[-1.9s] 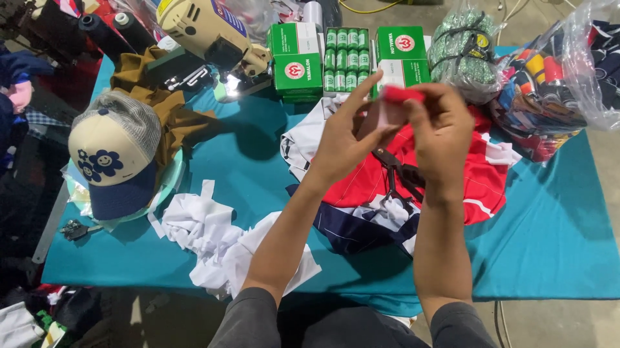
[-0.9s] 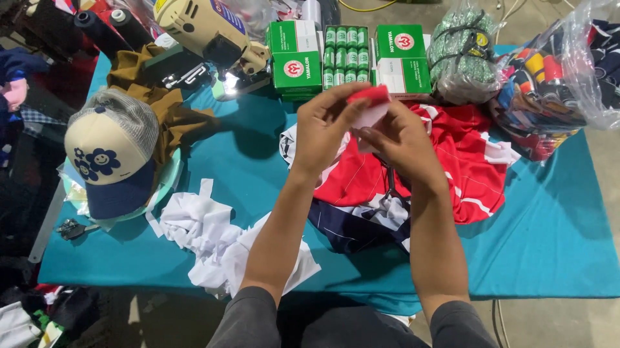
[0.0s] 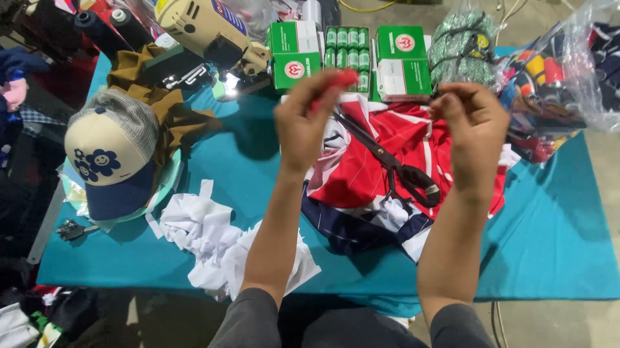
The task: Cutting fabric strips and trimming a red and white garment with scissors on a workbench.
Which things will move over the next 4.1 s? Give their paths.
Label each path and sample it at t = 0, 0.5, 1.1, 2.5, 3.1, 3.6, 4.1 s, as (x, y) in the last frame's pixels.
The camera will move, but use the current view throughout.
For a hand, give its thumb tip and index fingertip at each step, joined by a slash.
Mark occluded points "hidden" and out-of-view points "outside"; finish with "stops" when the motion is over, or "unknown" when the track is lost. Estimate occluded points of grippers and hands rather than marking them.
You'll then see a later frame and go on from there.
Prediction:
small red and white fabric strip: (334, 85) (387, 113) (391, 115) (386, 113) (391, 105) (392, 104) (384, 107)
left hand: (339, 91)/(338, 74) (383, 120)/(385, 95) (388, 130)/(391, 102) (381, 125)/(380, 98) (382, 121)/(388, 87) (384, 121)/(387, 87) (380, 117)/(382, 92)
right hand: (443, 94)/(441, 90) (394, 109)/(391, 94) (394, 121)/(395, 100) (389, 120)/(392, 98) (395, 113)/(397, 91) (392, 111)/(399, 88) (387, 116)/(396, 92)

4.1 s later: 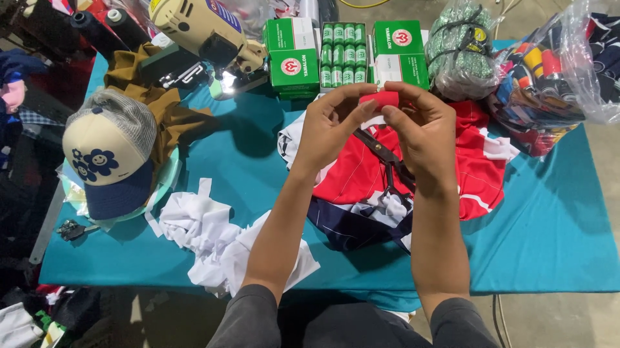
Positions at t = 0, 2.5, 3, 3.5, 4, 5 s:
large black scissors: (389, 159) (389, 159) (389, 159) (389, 159) (384, 150) (444, 168)
red fabric with white stripes: (463, 162) (463, 162) (463, 162) (463, 162) (425, 152) (380, 145)
left hand: (375, 110)/(377, 85) (387, 134)/(388, 130) (386, 134)/(387, 130) (368, 115)/(366, 117) (356, 144)/(348, 137) (304, 79)/(303, 74)

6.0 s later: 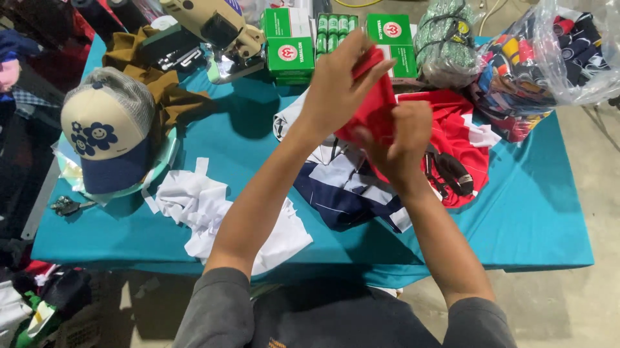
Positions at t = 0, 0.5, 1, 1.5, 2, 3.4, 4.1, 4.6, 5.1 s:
large black scissors: (438, 164) (438, 164) (438, 164) (451, 173) (447, 165) (445, 140) (490, 187) stops
red fabric with white stripes: (387, 121) (414, 131) (384, 131) (397, 130) (393, 128) (396, 119) (383, 126) (386, 96) (381, 171)
navy pinstriped fabric: (345, 200) (345, 200) (345, 200) (345, 200) (273, 88) (243, 131) stops
left hand: (388, 62)/(374, 59) (388, 139)/(388, 118) (334, 104)/(330, 109) (353, 216)/(353, 156) (284, 103)/(294, 101) (310, 97)/(312, 100) (370, 79)/(370, 93) (304, 89)/(309, 85) (365, 122)/(353, 102)
right hand: (355, 122)/(389, 109) (444, 81)/(431, 98) (418, 107)/(422, 103) (408, 150)/(426, 135) (411, 146)/(425, 133) (428, 135)/(439, 140) (352, 158)/(372, 115) (450, 108)/(455, 99) (395, 149)/(407, 126)

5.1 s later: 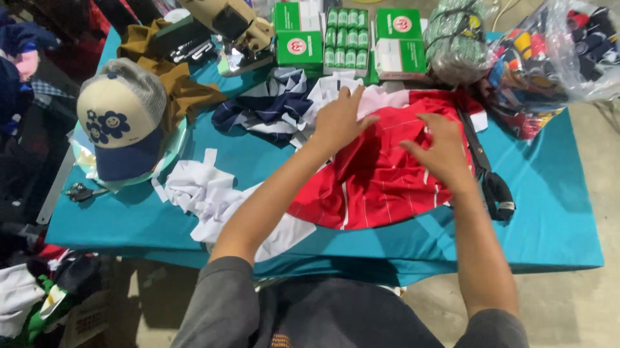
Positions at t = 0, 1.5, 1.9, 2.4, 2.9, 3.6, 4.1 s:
red fabric with white stripes: (387, 169) (385, 152) (366, 146) (370, 115) (369, 121) (379, 130) (367, 130)
left hand: (372, 119)/(361, 99) (376, 100)/(378, 105) (319, 70)/(324, 74) outside (309, 166)/(294, 157) (335, 204)/(321, 209) (256, 138)/(267, 126)
right hand: (402, 145)/(414, 123) (392, 133)/(388, 115) (406, 109)/(409, 101) (413, 1)/outside (393, 162)/(406, 149) (379, 190)/(392, 168) (412, 187)/(411, 170)

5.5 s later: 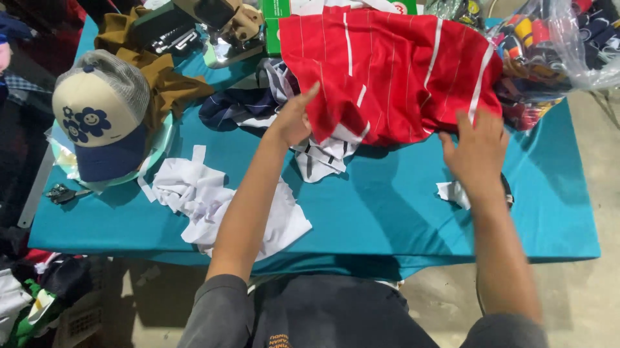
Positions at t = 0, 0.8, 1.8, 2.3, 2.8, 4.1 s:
large black scissors: (502, 189) (481, 158) (399, 206) (370, 155) (342, 124) (340, 125)
red fabric with white stripes: (392, 77) (389, 79) (409, 69) (406, 69) (402, 68) (394, 66)
left hand: (319, 87)/(328, 89) (326, 106)/(323, 93) (378, 38)/(371, 21) (363, 64)/(352, 21) (337, 88)/(315, 46) (328, 74)/(294, 15)
right hand: (446, 138)/(461, 114) (466, 186)/(488, 183) (427, 264)/(403, 245) (391, 210)/(364, 186) (342, 173)/(339, 164) (352, 180)/(338, 168)

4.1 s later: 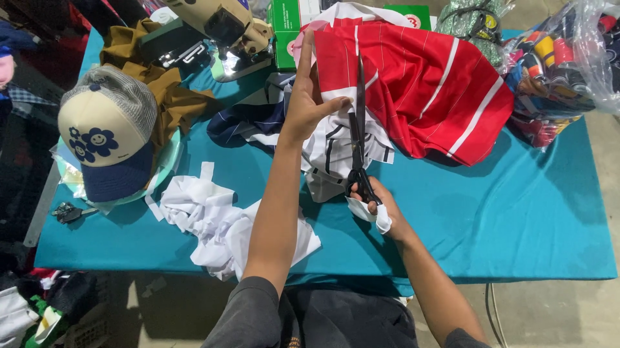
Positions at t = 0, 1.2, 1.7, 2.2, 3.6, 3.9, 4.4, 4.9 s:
left hand: (346, 95)/(312, 34) (347, 66)/(356, 85) (332, 68)/(341, 63) (326, 70)/(336, 61) (323, 66)/(326, 56) (324, 65)/(324, 52) (343, 72)/(348, 57) (341, 74)/(342, 56)
right hand: (370, 205)/(352, 188) (362, 199)/(349, 187) (359, 200)/(350, 187) (360, 197)/(349, 188) (354, 196)/(355, 192) (354, 195)/(355, 193) (363, 195)/(359, 189) (362, 191)/(360, 190)

